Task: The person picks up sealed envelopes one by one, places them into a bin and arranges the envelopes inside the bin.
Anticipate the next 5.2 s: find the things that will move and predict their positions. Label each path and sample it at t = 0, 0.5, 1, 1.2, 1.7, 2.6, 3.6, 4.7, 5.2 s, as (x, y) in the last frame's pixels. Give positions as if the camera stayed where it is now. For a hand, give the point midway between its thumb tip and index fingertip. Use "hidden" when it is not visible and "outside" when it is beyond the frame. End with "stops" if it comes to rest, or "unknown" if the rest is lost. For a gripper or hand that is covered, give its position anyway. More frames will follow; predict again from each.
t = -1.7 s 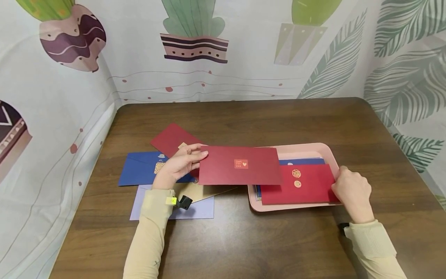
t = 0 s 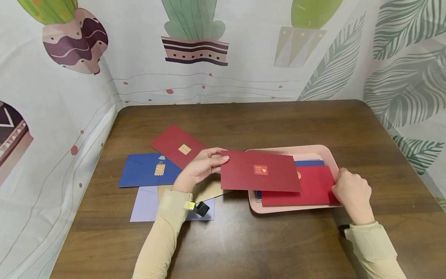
dark red envelope with red heart sticker: (260, 170) (267, 172) (276, 175) (277, 175) (285, 177) (288, 178) (294, 184) stops
left hand: (222, 157) (231, 158) (241, 160) (242, 160) (249, 161) (248, 160) (204, 151) (166, 139) (166, 141)

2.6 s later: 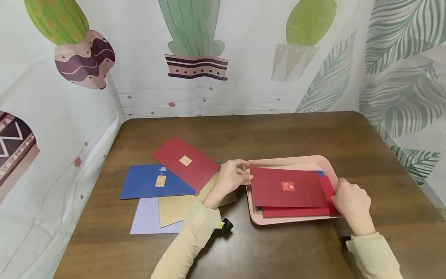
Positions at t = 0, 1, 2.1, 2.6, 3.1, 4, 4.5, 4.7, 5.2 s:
dark red envelope with gold sticker: (186, 162) (186, 162) (188, 163) (188, 165) (187, 167) (181, 171) (186, 171) (190, 173) (203, 175)
left hand: (247, 170) (204, 161) (167, 149) (167, 151) (162, 158) (144, 163) (149, 167) (152, 167) (166, 166)

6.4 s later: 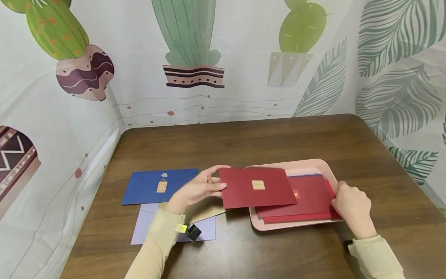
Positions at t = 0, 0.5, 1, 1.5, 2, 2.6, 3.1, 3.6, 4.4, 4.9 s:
dark red envelope with gold sticker: (257, 187) (279, 188) (296, 197) stops
blue envelope with patterned sticker: (160, 187) (160, 187) (160, 187) (160, 187) (161, 186) (160, 188) (161, 187) (177, 188) (201, 190) (217, 189)
left hand: (224, 176) (235, 176) (202, 170) (143, 167) (138, 176) (133, 177) (127, 175) unknown

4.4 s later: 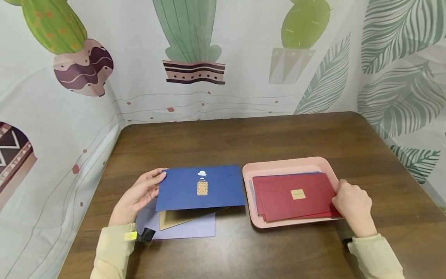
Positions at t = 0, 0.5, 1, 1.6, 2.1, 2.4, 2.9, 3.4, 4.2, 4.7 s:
blue envelope with patterned sticker: (201, 188) (217, 186) (238, 185) (256, 188) (274, 189) (283, 191) (287, 191) stops
gold envelope: (185, 216) (185, 216) (185, 216) (185, 216) (185, 216) (185, 216) (185, 216) (197, 201) (188, 193) (179, 184)
left hand: (162, 173) (179, 169) (199, 166) (219, 167) (237, 173) (241, 172) (194, 173) (167, 197) (157, 191) (144, 179)

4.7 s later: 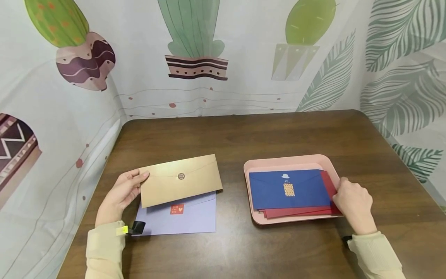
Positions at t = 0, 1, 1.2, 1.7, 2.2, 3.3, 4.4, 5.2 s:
gold envelope: (181, 180) (194, 177) (197, 178) (209, 178) (220, 179) (245, 181) (269, 185) (291, 187)
left hand: (146, 175) (156, 171) (158, 171) (170, 169) (184, 166) (208, 164) (235, 169) (250, 171)

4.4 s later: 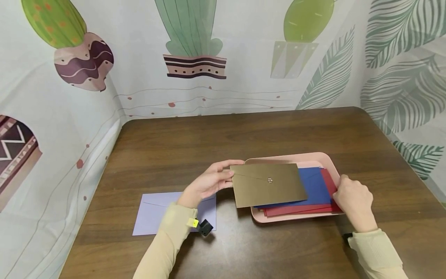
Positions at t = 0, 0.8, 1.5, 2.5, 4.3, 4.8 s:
gold envelope: (269, 184) (291, 186) (296, 188) stops
lavender envelope with red heart sticker: (162, 212) (162, 212) (162, 212) (175, 214) hidden hidden
left hand: (234, 168) (250, 170) (203, 171) (153, 207) unknown

